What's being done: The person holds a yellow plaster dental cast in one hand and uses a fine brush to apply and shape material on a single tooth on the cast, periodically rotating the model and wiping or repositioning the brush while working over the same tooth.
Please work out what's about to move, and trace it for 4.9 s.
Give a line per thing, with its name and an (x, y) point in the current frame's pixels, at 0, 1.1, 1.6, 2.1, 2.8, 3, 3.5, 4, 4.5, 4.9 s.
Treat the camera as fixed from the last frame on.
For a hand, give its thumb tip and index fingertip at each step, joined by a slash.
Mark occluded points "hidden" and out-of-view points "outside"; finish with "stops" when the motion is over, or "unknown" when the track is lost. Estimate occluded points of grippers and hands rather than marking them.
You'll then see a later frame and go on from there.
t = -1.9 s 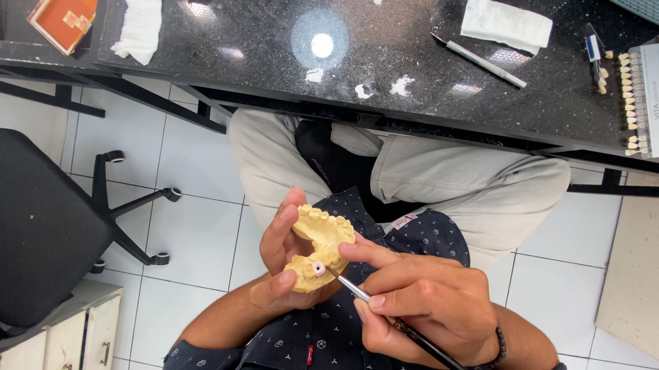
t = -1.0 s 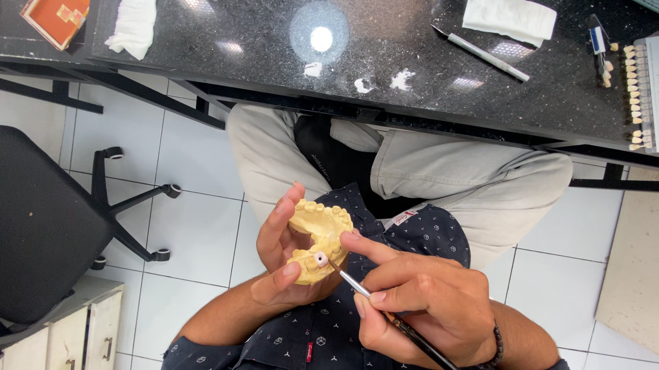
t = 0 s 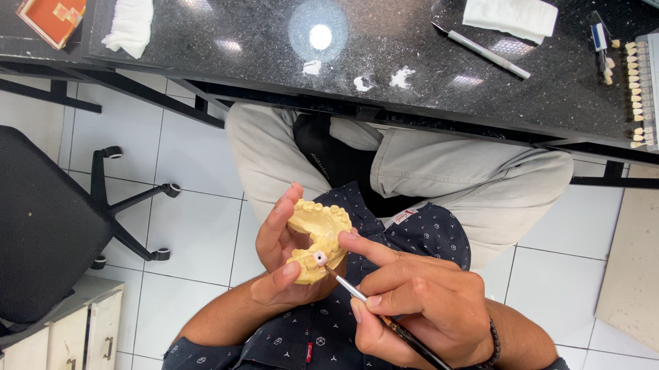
yellow plaster dental cast: (320, 241) (331, 202) (335, 249) (333, 264) (323, 251) (315, 238) (303, 212) (330, 207) (356, 260) (359, 266)
fine black-handled brush: (405, 334) (577, 264) (554, 274) (554, 263) (651, 43) outside (605, 32) (592, 118) (476, 322) (468, 333)
left hand: (353, 233)/(294, 255) (338, 228)/(323, 155) (319, 241)/(379, 252) (311, 272)/(375, 268) (298, 255)/(363, 247) (293, 245)/(358, 235) (276, 204)/(345, 203) (301, 191)/(357, 180) (340, 252)/(383, 225) (340, 251)/(387, 235)
right hand: (356, 302)/(377, 300) (524, 213)/(539, 221) (493, 234)/(518, 232) (492, 224)/(517, 222) (642, 48)/(639, 46) outside outside (559, 89)/(553, 71) (423, 288)/(440, 286) (419, 296)/(436, 295)

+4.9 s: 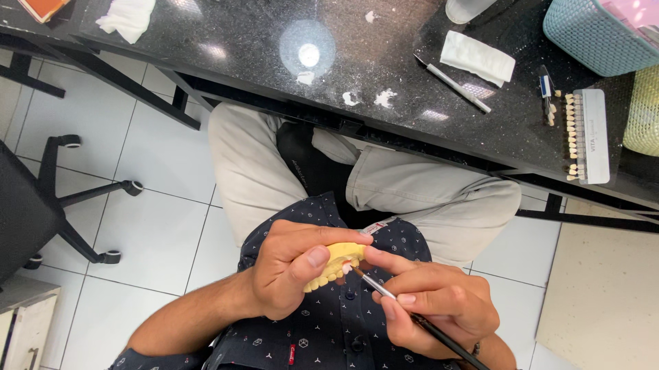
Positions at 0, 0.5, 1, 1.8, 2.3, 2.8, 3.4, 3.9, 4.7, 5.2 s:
left hand: (320, 247)/(364, 236) (321, 249)/(366, 237) (321, 247)/(365, 237) (323, 252)/(362, 235) (321, 252)/(360, 234) (323, 254)/(362, 236) (321, 252)/(360, 235) (322, 252)/(360, 235) (329, 260)/(362, 230) (328, 256)/(363, 231)

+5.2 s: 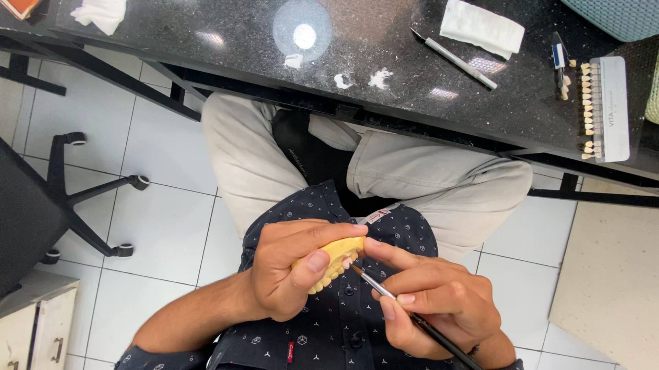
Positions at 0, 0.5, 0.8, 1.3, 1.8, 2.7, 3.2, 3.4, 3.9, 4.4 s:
yellow plaster dental cast: (337, 260) (337, 248) (326, 266) (329, 290) (343, 245) (340, 255) stops
fine black-handled brush: (428, 329) (444, 314) (473, 303) (466, 315) (449, 320) (427, 338) (419, 336) stops
left hand: (321, 250)/(358, 223) (319, 227)/(361, 225) (334, 225)/(355, 276) (346, 254)/(341, 306) (342, 259)/(368, 206) (368, 286)/(340, 224) (366, 280)/(338, 229) stops
right hand: (386, 296)/(403, 292) (397, 275)/(400, 267) (396, 280)/(409, 279) (390, 303)/(408, 306) (400, 282)/(417, 277) (376, 310)/(400, 302) (369, 302)/(392, 294) stops

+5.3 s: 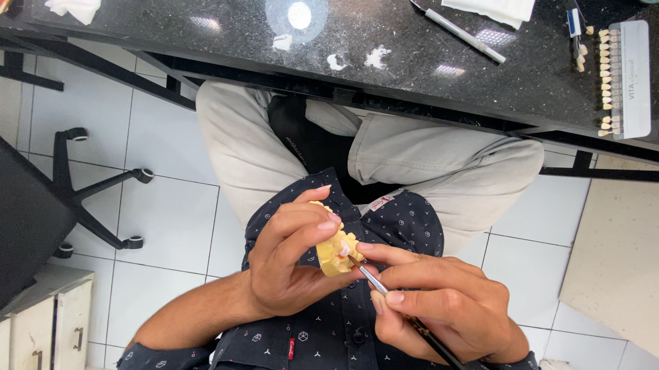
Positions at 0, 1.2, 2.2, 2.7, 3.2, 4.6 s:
fine black-handled brush: (423, 331) (419, 334) (416, 333) (417, 333) (421, 334) (457, 322)
left hand: (365, 272)/(333, 225) (359, 261)/(323, 229) (360, 266)/(322, 232) (360, 267)/(322, 233) (360, 274)/(321, 227) (359, 296)/(340, 197)
right hand: (370, 296)/(394, 288) (365, 293)/(388, 284) (364, 292)/(387, 283) (366, 293)/(388, 284) (368, 297)/(392, 290) (409, 279)/(433, 275)

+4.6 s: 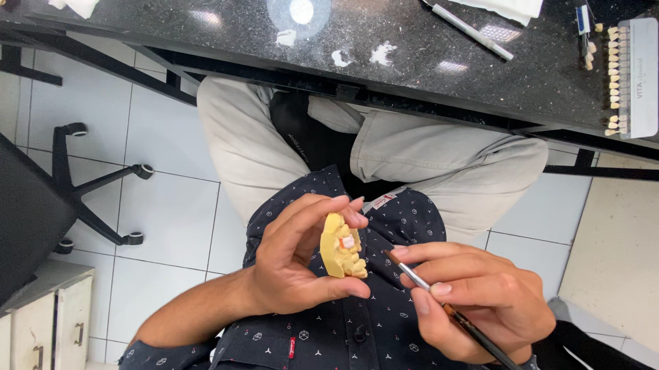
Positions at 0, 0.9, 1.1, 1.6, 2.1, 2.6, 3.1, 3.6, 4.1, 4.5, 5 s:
yellow plaster dental cast: (341, 248) (340, 246) (338, 238) (331, 227) (333, 207) (343, 210) (346, 216) (345, 216) (336, 202) (329, 188) (315, 174)
fine black-handled brush: (463, 324) (442, 327) (487, 309) (491, 292) (462, 281) (458, 267) (464, 271) (462, 271) (536, 209) (552, 161) hidden
left hand: (363, 296)/(345, 197) (370, 283)/(334, 206) (329, 258)/(360, 186) (305, 183)/(371, 200) (299, 166)/(368, 172) (315, 194)/(363, 169) (319, 209)/(364, 174) (317, 209)/(362, 174) (308, 188)/(355, 161) (301, 171)/(349, 149) (283, 163)/(332, 138)
right hand: (415, 279)/(440, 276) (393, 287)/(415, 279) (436, 270)/(463, 262) (443, 250)/(459, 242) (401, 235)/(414, 223) (394, 225)/(404, 215) (395, 219)/(407, 218) (391, 220)/(404, 220) (477, 161)/(490, 163) (496, 106)/(509, 99) unknown

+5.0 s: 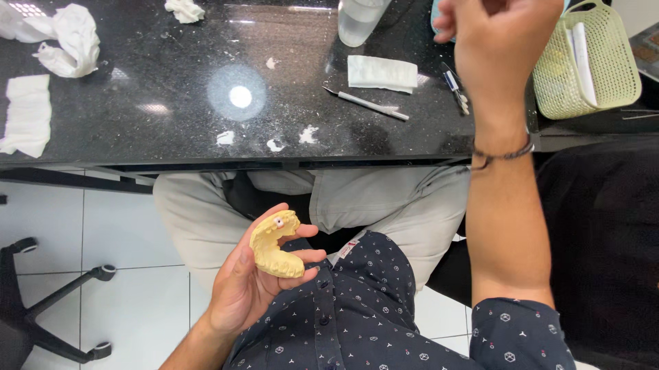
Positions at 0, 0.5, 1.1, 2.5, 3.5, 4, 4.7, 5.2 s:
yellow plaster dental cast: (273, 243) (251, 238) (261, 242) (301, 296) (304, 308) stops
fine black-handled brush: hidden hidden (425, 101) (377, 354) (400, 358) (400, 362) (401, 363) (406, 354)
left hand: (241, 242)/(283, 206) (216, 237)/(260, 201) (226, 241)/(270, 203) (285, 344)/(299, 246) (311, 347)/(314, 272) (315, 344)/(320, 282) (315, 347)/(321, 288) (298, 352)/(316, 260)

